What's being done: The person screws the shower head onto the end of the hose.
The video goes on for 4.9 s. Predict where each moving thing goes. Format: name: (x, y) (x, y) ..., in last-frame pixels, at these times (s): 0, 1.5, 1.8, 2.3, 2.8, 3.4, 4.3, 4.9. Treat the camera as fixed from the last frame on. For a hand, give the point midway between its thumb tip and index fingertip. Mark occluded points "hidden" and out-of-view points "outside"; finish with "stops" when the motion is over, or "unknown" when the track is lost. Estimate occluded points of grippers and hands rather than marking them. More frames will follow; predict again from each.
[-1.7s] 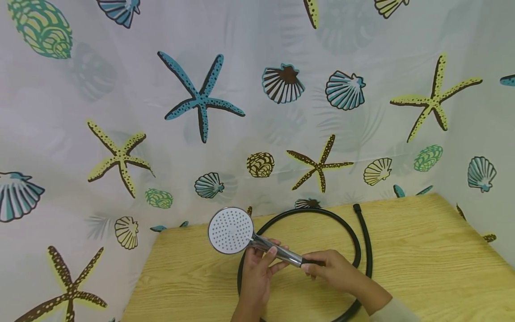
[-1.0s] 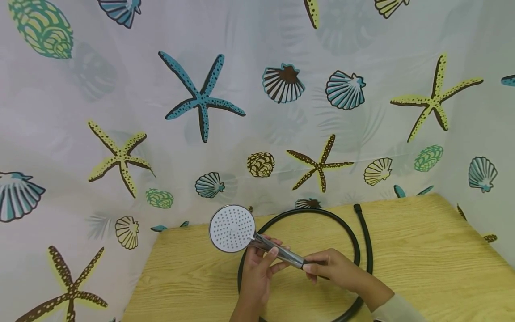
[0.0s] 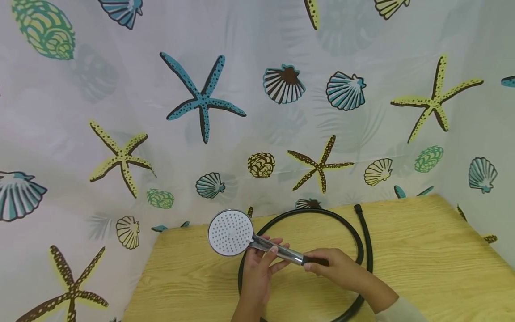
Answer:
chrome shower head with white face: (249, 240) (248, 251) (249, 252) (249, 255) (249, 259) (250, 262) stops
left hand: (258, 233) (256, 242) (257, 244) (256, 247) (255, 251) (256, 255) (258, 261) (260, 262)
right hand: (285, 252) (288, 256) (289, 257) (288, 258) stops

